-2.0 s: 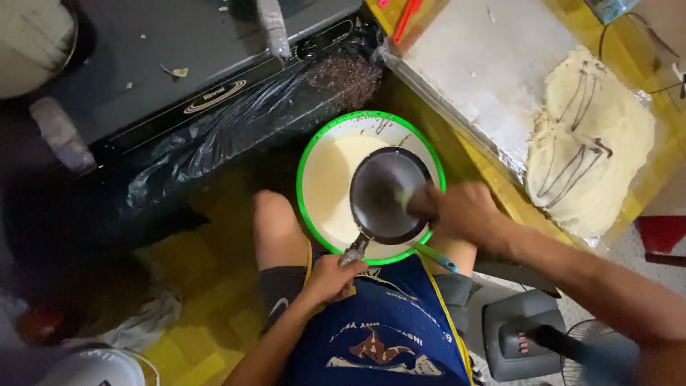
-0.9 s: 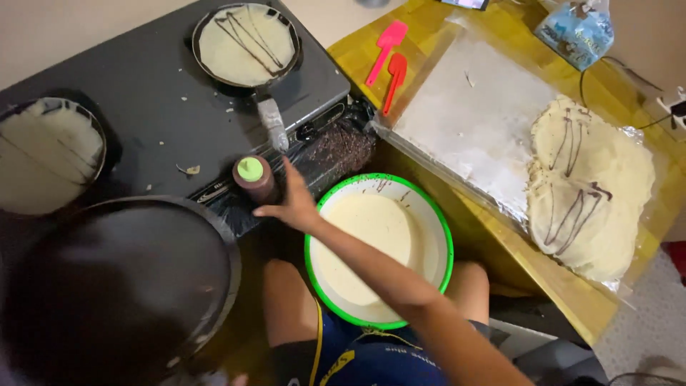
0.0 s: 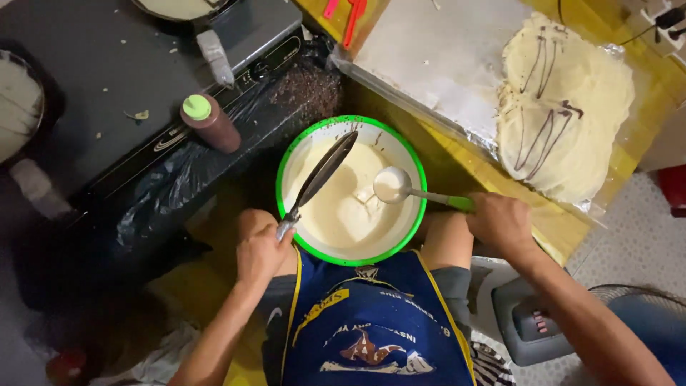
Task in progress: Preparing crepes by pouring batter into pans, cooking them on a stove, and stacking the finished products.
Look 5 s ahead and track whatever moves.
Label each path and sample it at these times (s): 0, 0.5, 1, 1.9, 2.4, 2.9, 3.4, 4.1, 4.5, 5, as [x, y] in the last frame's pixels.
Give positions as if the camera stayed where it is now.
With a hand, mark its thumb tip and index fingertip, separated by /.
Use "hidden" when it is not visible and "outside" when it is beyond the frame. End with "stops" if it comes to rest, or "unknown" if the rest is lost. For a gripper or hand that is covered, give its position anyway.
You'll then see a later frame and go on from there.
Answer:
small black frying pan: [327, 168] [328, 157] [319, 152] [372, 181] [381, 163] [389, 170] [343, 167] [375, 175] [354, 175] [359, 173]
metal ladle with green handle: [423, 194] [383, 175] [378, 139] [403, 174] [446, 174] [441, 163] [422, 211] [432, 160] [402, 228] [393, 237]
left hand: [294, 234]/[276, 238] [307, 211]/[304, 233] [316, 223]/[321, 240] [347, 228]/[331, 243] [347, 233]/[339, 247] [353, 239]/[348, 253] [310, 239]/[296, 254] [339, 237]/[333, 251] [298, 241]/[282, 245] [305, 232]/[293, 232]
right hand: [472, 218]/[475, 210] [439, 212]/[436, 189] [434, 189]/[432, 161] [438, 218]/[443, 199] [481, 230]/[488, 206] [472, 214]/[482, 193] [451, 243]/[452, 229] [461, 218]/[466, 193] [436, 253]/[422, 241] [417, 258]/[405, 242]

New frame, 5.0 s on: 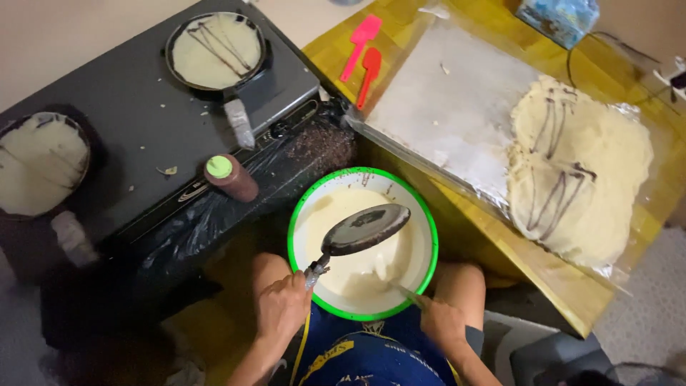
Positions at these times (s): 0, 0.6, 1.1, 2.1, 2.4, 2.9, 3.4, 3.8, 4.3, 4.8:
small black frying pan: [366, 229] [346, 218] [214, 51] [216, 72] stops
small black frying pan: [217, 51] [205, 45] outside [585, 130] [580, 91] [187, 171] [172, 264] [348, 258] [362, 251] [125, 257]
chocolate squeeze bottle with green cap: [232, 178] [232, 178] [232, 178] [232, 178] [232, 178] [246, 180] [260, 182] [397, 253] [439, 286] [269, 196]
chocolate-striped crepe: [217, 51] [208, 47] [337, 8] [516, 113] [553, 134] stops
chocolate-striped crepe: hidden [344, 218] [213, 53] [218, 64] stops
left hand: [311, 285]/[300, 285] [343, 284]/[336, 306] [252, 108]/[266, 124] [220, 103]/[254, 111] [236, 158]/[286, 156] [283, 282]/[273, 279] [256, 358]/[245, 363] [347, 336]/[336, 346] [362, 327]/[352, 337] [234, 332]/[235, 349]
right hand: [426, 314]/[415, 296] [249, 116]/[247, 130] [386, 106]/[391, 131] [590, 225]/[606, 194] [579, 185]/[593, 172] [302, 237]/[287, 258] [235, 195]/[267, 165] [392, 278]/[397, 246] [434, 302]/[438, 264] [257, 218]/[264, 187]

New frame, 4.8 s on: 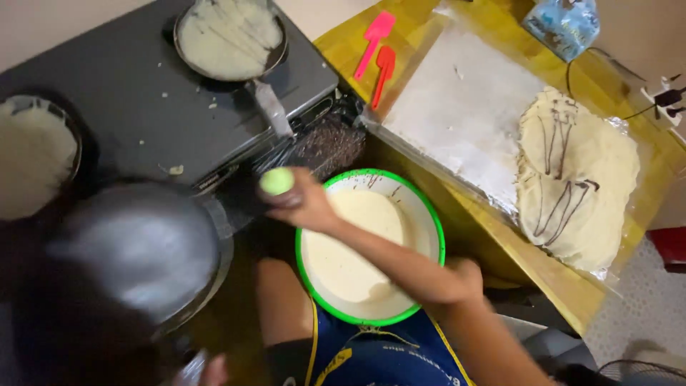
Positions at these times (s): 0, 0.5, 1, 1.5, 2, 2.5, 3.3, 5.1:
small black frying pan: [139, 257] [251, 245] [381, 252] [388, 241] [368, 225] [389, 199] [459, 247] [370, 230]
small black frying pan: [32, 157] [32, 157] [32, 157] [32, 157] [32, 157] [32, 157] [32, 157] [6, 156]
chocolate squeeze bottle with green cap: [282, 191] [244, 180] stops
metal ladle with green handle: [424, 283] [430, 272] [436, 259] [431, 248] [427, 210] [432, 244] [473, 231] hidden
chocolate-striped crepe: [32, 157] [32, 157] [32, 157] [32, 157] [32, 157] [32, 157] hidden [13, 155]
left hand: [250, 335]/[249, 353] [286, 346]/[279, 340] [325, 302]/[306, 313] [339, 273]/[331, 291] [324, 270]/[329, 290] [374, 276]/[372, 288] [379, 300]/[366, 312] [353, 316]/[348, 315]
right hand: [275, 215]/[281, 181] [363, 277]/[368, 255] [473, 284]/[472, 283] [487, 287]/[481, 263] [480, 261]/[476, 231] [499, 292]/[482, 265] [504, 288]/[508, 262] [46, 232]/[52, 242]

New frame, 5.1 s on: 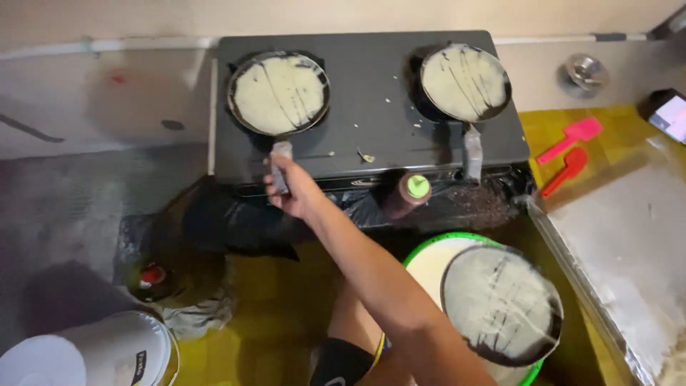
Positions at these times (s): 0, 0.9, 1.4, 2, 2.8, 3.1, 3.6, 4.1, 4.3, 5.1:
small black frying pan: [502, 305] [289, 94] hidden hidden [288, 106] stops
small black frying pan: [279, 94] [582, 295] outside outside [320, 235] [434, 295] [516, 357] [447, 277] [305, 220] [458, 308]
chocolate squeeze bottle with green cap: [407, 196] [407, 196] [407, 196] [407, 196] [424, 204] [520, 348] outside [552, 356] [459, 238] [415, 201]
chocolate-striped crepe: [279, 94] [565, 289] [650, 319] outside stops
left hand: [419, 367]/[413, 362] [266, 170]/[266, 171] unknown
right hand: [275, 156]/[269, 164] outside outside outside [403, 207]/[432, 193] [498, 359]/[519, 310] outside [527, 355]/[554, 317] [433, 249]/[465, 225] outside

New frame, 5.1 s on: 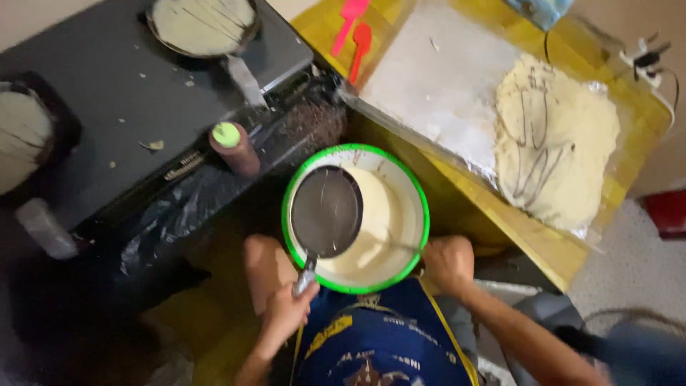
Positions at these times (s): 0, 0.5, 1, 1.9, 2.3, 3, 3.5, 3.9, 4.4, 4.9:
small black frying pan: [204, 24] [204, 24] [204, 24] [204, 24] [204, 24] [204, 24] [204, 24] [204, 24] [204, 4] [423, 58]
small black frying pan: [326, 211] [340, 190] [331, 177] [370, 172] [385, 202] [358, 198] [361, 208] [359, 200] [341, 159] [207, 17]
metal ladle with green handle: [402, 247] [429, 222] [402, 190] [404, 203] [412, 198] [433, 217] [405, 254] [408, 259] stops
chocolate-striped crepe: [204, 24] [204, 24] [204, 24] [204, 24] [204, 24] [204, 24] [204, 24] [204, 24] [202, 1] [420, 50]
left hand: [315, 284]/[307, 301] [313, 252]/[296, 262] [318, 231]/[313, 252] [358, 232]/[358, 248] [363, 254]/[348, 267] [330, 260]/[309, 265] [318, 262]/[302, 267] [315, 256]/[299, 263] [335, 234]/[332, 248] [245, 68]/[255, 85]
right hand: [429, 262]/[431, 265] [476, 246]/[472, 229] [452, 233]/[446, 205] [452, 249]/[447, 221] [443, 240]/[446, 219] [458, 252]/[463, 237] [423, 269]/[414, 262] [416, 216]/[419, 213] [230, 56]/[227, 73] [471, 143]/[445, 138]

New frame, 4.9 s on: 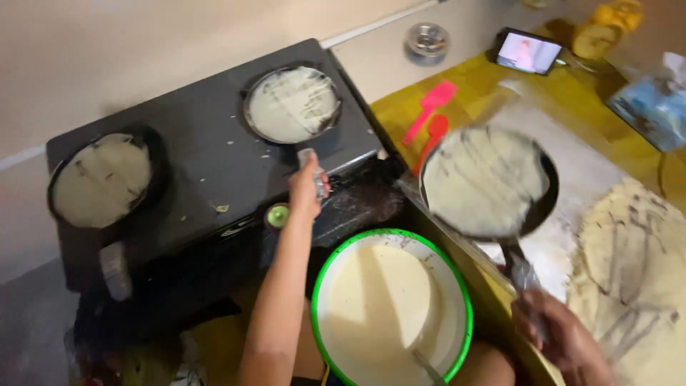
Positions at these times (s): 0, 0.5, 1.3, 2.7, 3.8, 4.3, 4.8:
small black frying pan: [489, 183] [685, 286] [667, 256] [228, 302] [343, 280] hidden hidden
chocolate squeeze bottle with green cap: [278, 220] [278, 220] [278, 220] [301, 252] [425, 324] [288, 225] hidden
chocolate-striped crepe: [485, 182] [675, 282] hidden [623, 250] stops
left hand: [313, 153]/[319, 168] [275, 179]/[316, 171] [388, 335]/[393, 351] outside [319, 379]/outside unknown
right hand: [526, 295]/[498, 274] outside outside [287, 261]/[310, 226] [393, 326]/[433, 285] [308, 242]/[323, 206] [414, 147]/[435, 142]

